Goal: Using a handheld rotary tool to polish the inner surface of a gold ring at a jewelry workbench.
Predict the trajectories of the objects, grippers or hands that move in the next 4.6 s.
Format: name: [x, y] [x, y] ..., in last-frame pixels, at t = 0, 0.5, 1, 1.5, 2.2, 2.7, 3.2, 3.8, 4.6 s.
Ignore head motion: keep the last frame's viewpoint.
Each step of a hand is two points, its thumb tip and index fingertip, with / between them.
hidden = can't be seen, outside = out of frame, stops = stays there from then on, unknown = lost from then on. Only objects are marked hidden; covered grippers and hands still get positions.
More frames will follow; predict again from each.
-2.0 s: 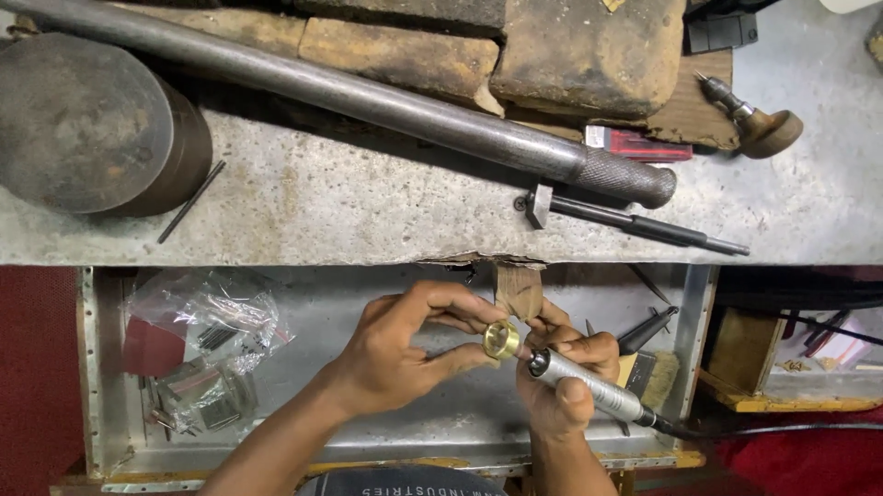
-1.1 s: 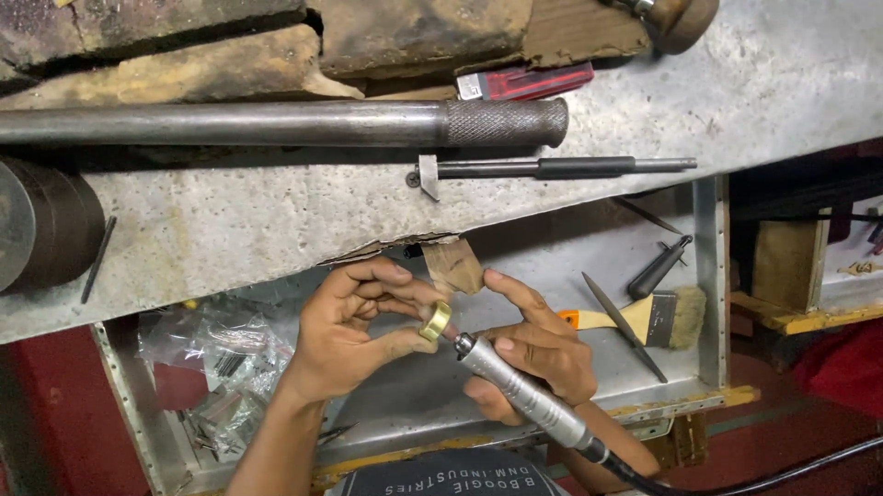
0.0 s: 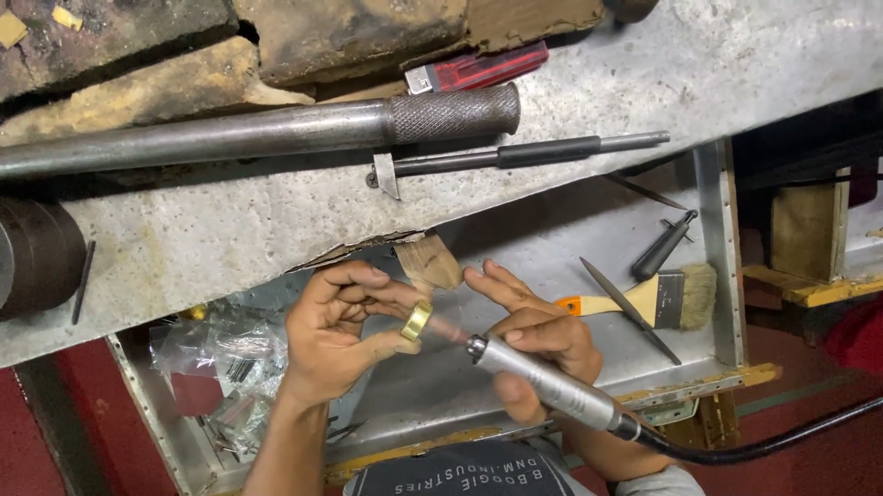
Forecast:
gold ring: [417, 321] [417, 320] [415, 321] [418, 320] [416, 318] [418, 320] [388, 326] [394, 321] [411, 333]
silver rotary tool handpiece: [548, 384] [512, 395] [522, 393] [523, 394] [537, 389] [521, 393] [541, 384] [538, 389] [508, 384]
left hand: [418, 348]/[386, 280] [416, 348]/[383, 287] [412, 343]/[385, 288] [413, 343]/[379, 289] [415, 344]/[378, 288] [413, 342]/[376, 289] [415, 337]/[388, 311] [385, 339]/[390, 305] [408, 355]/[400, 291]
right hand: [503, 380]/[516, 346] [461, 392]/[484, 348] [483, 394]/[488, 348] [483, 347]/[477, 343] [498, 378]/[499, 346] [486, 360]/[490, 345] [504, 386]/[506, 345] [506, 387]/[504, 352] [493, 379]/[493, 343]

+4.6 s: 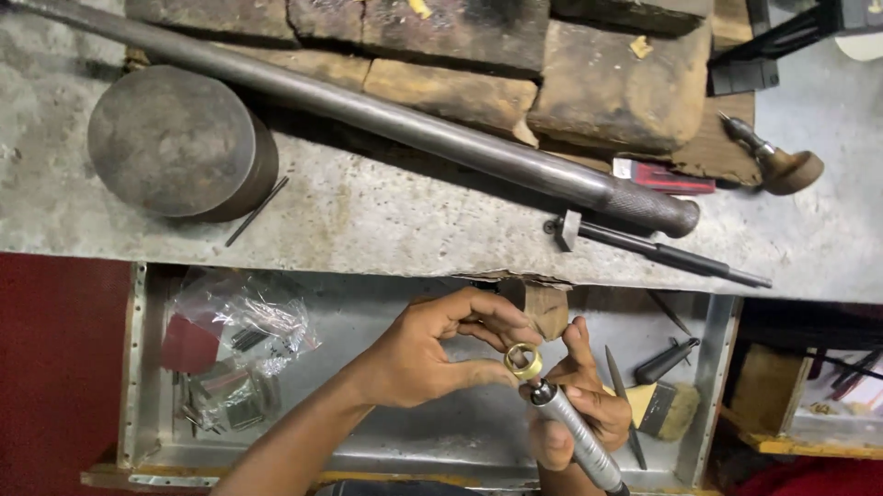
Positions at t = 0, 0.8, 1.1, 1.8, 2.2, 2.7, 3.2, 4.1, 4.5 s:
gold ring: [523, 361] [520, 354] [521, 355] [516, 343] stops
silver rotary tool handpiece: [577, 437] [597, 431] [589, 432] [606, 434] [615, 437] [609, 441] [620, 449] stops
left hand: [514, 380]/[521, 319] [510, 375]/[514, 323] [512, 373]/[515, 329] [503, 360]/[496, 311] [512, 361]/[497, 314] [512, 365]/[495, 315] [514, 369]/[495, 319] stops
right hand: [562, 427]/[568, 393] [574, 424]/[581, 394] [571, 429]/[576, 396] [584, 425]/[590, 394] [579, 422]/[599, 391] [560, 432]/[594, 387] [577, 442]/[598, 398] [573, 449]/[595, 397] [569, 441]/[596, 401]

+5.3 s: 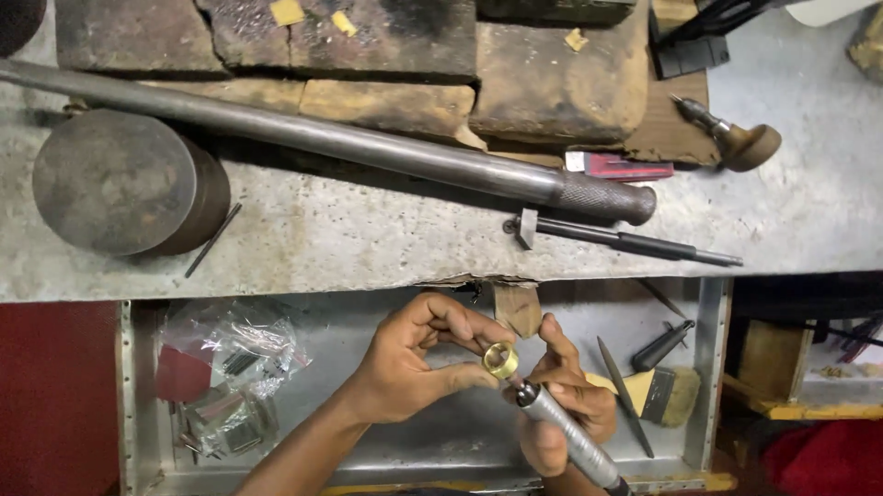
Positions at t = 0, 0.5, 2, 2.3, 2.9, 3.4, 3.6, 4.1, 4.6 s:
silver rotary tool handpiece: [568, 435] [579, 428] [582, 436] [589, 440] [605, 440] [606, 443] [592, 448] [604, 443] [613, 446]
left hand: [492, 379]/[463, 340] [489, 378]/[468, 348] [493, 377]/[464, 347] [485, 362]/[456, 334] [493, 366]/[463, 333] stops
right hand: [547, 433]/[552, 391] [558, 426]/[562, 391] [557, 425]/[561, 389] [564, 429]/[574, 397] [558, 423]/[574, 392] [563, 429]/[583, 396] [547, 438]/[572, 399] [562, 431]/[583, 394] [567, 440]/[581, 395]

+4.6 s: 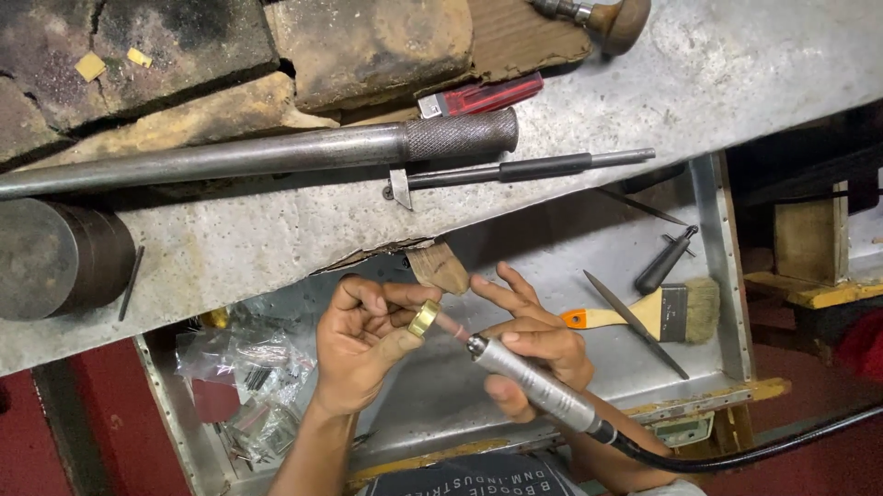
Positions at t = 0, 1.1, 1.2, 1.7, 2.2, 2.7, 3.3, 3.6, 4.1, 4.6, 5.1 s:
silver rotary tool handpiece: [537, 384] [526, 384] [521, 380] [519, 385] [531, 385] [538, 383] [521, 381] [514, 383] [529, 381] [513, 382] [530, 379]
left hand: [420, 335]/[385, 315] [421, 343]/[407, 288] [422, 345]/[409, 287] [418, 342]/[396, 288] [418, 341]/[394, 284] [409, 353]/[411, 298] [413, 343]/[405, 275] [414, 340]/[401, 272] stops
right hand: [493, 388]/[500, 342] [480, 389]/[491, 343] [474, 386]/[493, 343] [471, 390]/[490, 340] [487, 392]/[495, 348] [491, 391]/[498, 340] [474, 386]/[490, 339] [468, 390]/[487, 339] [486, 390]/[493, 340] [469, 389]/[485, 340] [488, 380]/[494, 342]

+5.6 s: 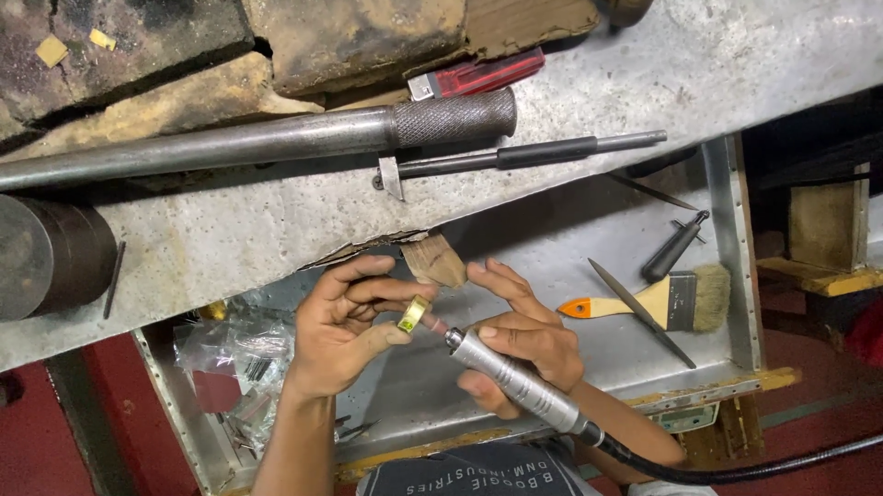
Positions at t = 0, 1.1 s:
right hand: [470, 379]/[485, 336] [490, 377]/[499, 333]

